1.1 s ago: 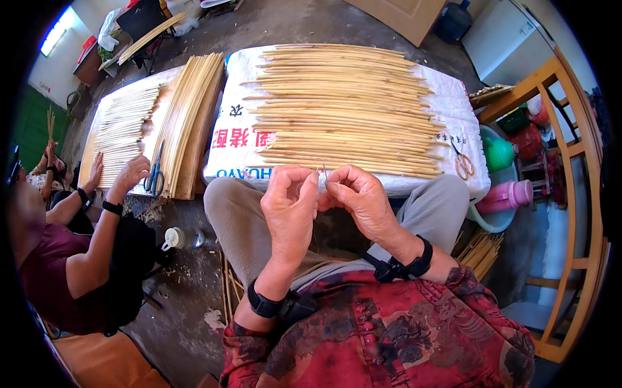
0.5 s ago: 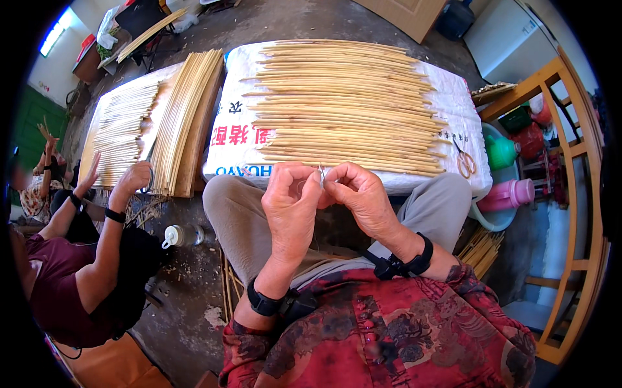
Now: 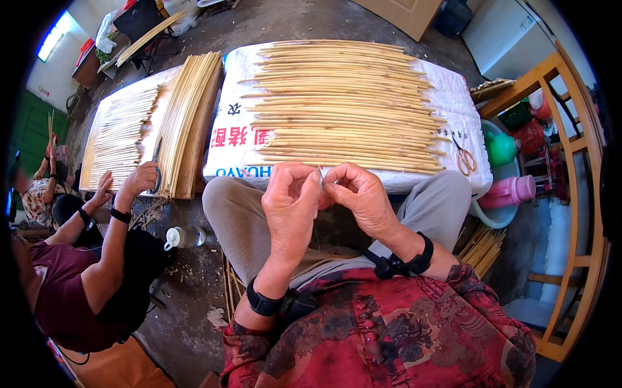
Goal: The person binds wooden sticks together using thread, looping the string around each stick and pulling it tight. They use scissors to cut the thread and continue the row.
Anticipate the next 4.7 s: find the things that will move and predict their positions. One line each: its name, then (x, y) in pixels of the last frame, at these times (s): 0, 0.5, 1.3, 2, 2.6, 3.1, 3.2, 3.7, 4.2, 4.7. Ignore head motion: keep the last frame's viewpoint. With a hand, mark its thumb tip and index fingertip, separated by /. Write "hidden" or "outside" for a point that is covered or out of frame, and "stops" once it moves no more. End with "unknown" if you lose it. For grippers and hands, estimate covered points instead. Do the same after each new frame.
left hand: (313, 174)/(312, 176) (317, 174)/(318, 173) (319, 172)/(321, 170) (321, 180)/(319, 182) (319, 179)/(319, 182) (320, 179)/(319, 180) (321, 179)/(320, 181) (321, 178)/(319, 180) (323, 183)/(319, 177) (319, 180)/(320, 178)

